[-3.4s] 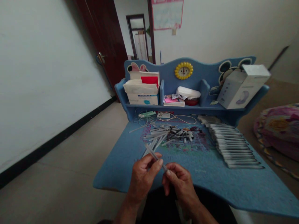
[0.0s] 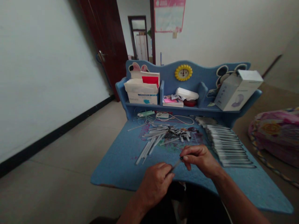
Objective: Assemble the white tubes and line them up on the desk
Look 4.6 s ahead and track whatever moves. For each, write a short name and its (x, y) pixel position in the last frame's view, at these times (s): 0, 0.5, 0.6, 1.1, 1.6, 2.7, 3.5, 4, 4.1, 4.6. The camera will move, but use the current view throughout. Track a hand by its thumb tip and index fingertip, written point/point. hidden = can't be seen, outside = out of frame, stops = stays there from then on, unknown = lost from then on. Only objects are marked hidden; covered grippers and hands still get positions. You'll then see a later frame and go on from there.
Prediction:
translucent white pen tube: (173, 167) (175, 169) (175, 169) (176, 175) (175, 173) (177, 172) (176, 169) (178, 164) (178, 163) (182, 163)
small black pen tip: (182, 159) (182, 161) (183, 161) (184, 168) hidden hidden hidden hidden hidden hidden
left hand: (173, 174)/(172, 182) (174, 176)/(171, 188) (174, 177)/(171, 188) (173, 182)/(170, 192) (173, 180)/(171, 187) (174, 179)/(172, 186) (174, 175)/(175, 175) (175, 170)/(176, 174) (175, 169)/(176, 173) (179, 164)/(177, 164)
right hand: (184, 159)/(181, 158) (183, 162)/(181, 162) (183, 162)/(181, 161) (184, 168)/(186, 173) (183, 162)/(189, 177) (184, 163)/(186, 170) (182, 157)/(187, 168) (184, 153)/(187, 162) (184, 153)/(187, 162) (192, 158)/(192, 161)

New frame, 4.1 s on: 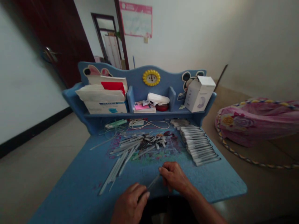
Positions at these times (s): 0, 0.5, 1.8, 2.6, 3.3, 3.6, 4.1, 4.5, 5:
thin pen refill: hidden hidden hidden hidden (167, 160) (173, 180) (188, 180) (184, 191) (180, 155)
left hand: (148, 193)/(150, 196) (152, 185)/(151, 184) (139, 174)/(141, 176) (138, 179)/(141, 182) (138, 177)/(141, 182) (154, 156)/(155, 159) (152, 151)/(151, 151) (148, 155)/(149, 156) (158, 175)/(160, 176)
right hand: (159, 168)/(162, 178) (166, 173)/(167, 177) (178, 135)/(177, 136) (154, 147)/(153, 147) (167, 154)/(164, 155) (172, 173)/(168, 170) (188, 182)/(186, 175) (186, 179)/(183, 179) (188, 148)/(189, 148)

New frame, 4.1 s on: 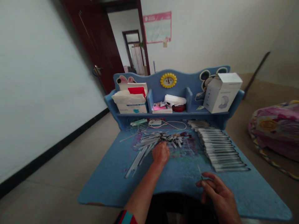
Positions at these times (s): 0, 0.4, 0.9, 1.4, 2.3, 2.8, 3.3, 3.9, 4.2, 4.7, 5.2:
translucent white pen tube: hidden hidden (175, 163) (170, 167) (151, 174) (148, 171) (141, 170) (140, 169) (142, 170) (142, 167) (141, 167)
thin pen refill: (202, 179) (197, 188) (192, 153) (179, 157) hidden hidden hidden hidden hidden hidden hidden
left hand: (168, 147)/(167, 147) (164, 150)/(165, 151) (172, 168)/(173, 170) (168, 173)/(170, 174) (152, 175)/(155, 175) (149, 173)/(150, 171) (140, 165)/(142, 163) (138, 167)/(139, 163) (141, 169)/(143, 166) (143, 168)/(144, 167) (142, 166)/(144, 163)
right hand: (201, 181)/(201, 175) (199, 177)/(197, 177) (201, 146)/(203, 147) (186, 150)/(188, 150) (174, 149)/(176, 147) (175, 149)/(177, 150) (158, 169)/(162, 170) (147, 187)/(153, 186) (149, 185)/(151, 186) (150, 185)/(152, 189) (158, 167)/(158, 168)

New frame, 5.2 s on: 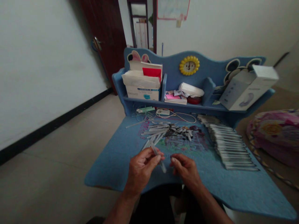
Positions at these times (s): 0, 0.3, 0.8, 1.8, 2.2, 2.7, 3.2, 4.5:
translucent white pen tube: (158, 157) (158, 158) (161, 157) (168, 165) (168, 166) (171, 171) stops
small black pen tip: hidden hidden (175, 143) (174, 153) (175, 155) (179, 165) stops
left hand: (160, 156)/(161, 153) (159, 158)/(160, 154) (163, 162)/(165, 163) (170, 170)/(174, 171) (170, 172)/(173, 176) (168, 178)/(170, 185) stops
right hand: (173, 158)/(170, 159) (185, 140)/(183, 139) (175, 143)/(174, 143) (175, 155)/(174, 152) (176, 156)/(174, 155) (181, 167)/(181, 171) (179, 165)/(177, 165) (180, 163)/(182, 171)

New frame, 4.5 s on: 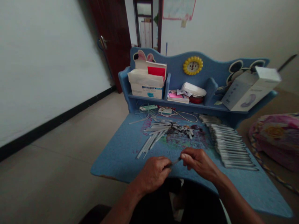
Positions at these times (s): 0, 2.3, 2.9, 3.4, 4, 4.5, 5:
translucent white pen tube: (172, 164) (225, 127) hidden hidden hidden hidden hidden
translucent white pen tube: hidden hidden hidden hidden (157, 150) (159, 155) (160, 158)
left hand: (169, 170)/(170, 175) (156, 148)/(154, 149) (161, 138)/(160, 137) (159, 140)/(159, 140) (153, 157)/(153, 159) (153, 163)/(153, 165) (154, 166)/(154, 168)
right hand: (180, 157)/(182, 165) (233, 125)/(230, 126) (207, 145)/(203, 145) (179, 137)/(177, 137) (178, 141)/(176, 143) (185, 144)/(181, 146) (183, 146)/(180, 148)

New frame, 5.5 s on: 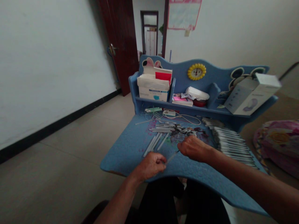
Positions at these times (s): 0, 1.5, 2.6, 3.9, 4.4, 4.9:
translucent white pen tube: (170, 159) (169, 149) (177, 157) (178, 164) (177, 165) (177, 167)
left hand: (165, 168)/(167, 166) (169, 158)/(166, 159) (173, 166)/(174, 168) (171, 173)/(173, 176) (169, 175)/(172, 177) (169, 176)/(174, 177)
right hand: (186, 147)/(184, 150) (188, 134)/(186, 134) (187, 152)/(185, 152) (187, 159)/(188, 165) (184, 159)/(191, 168) (186, 164)/(193, 169)

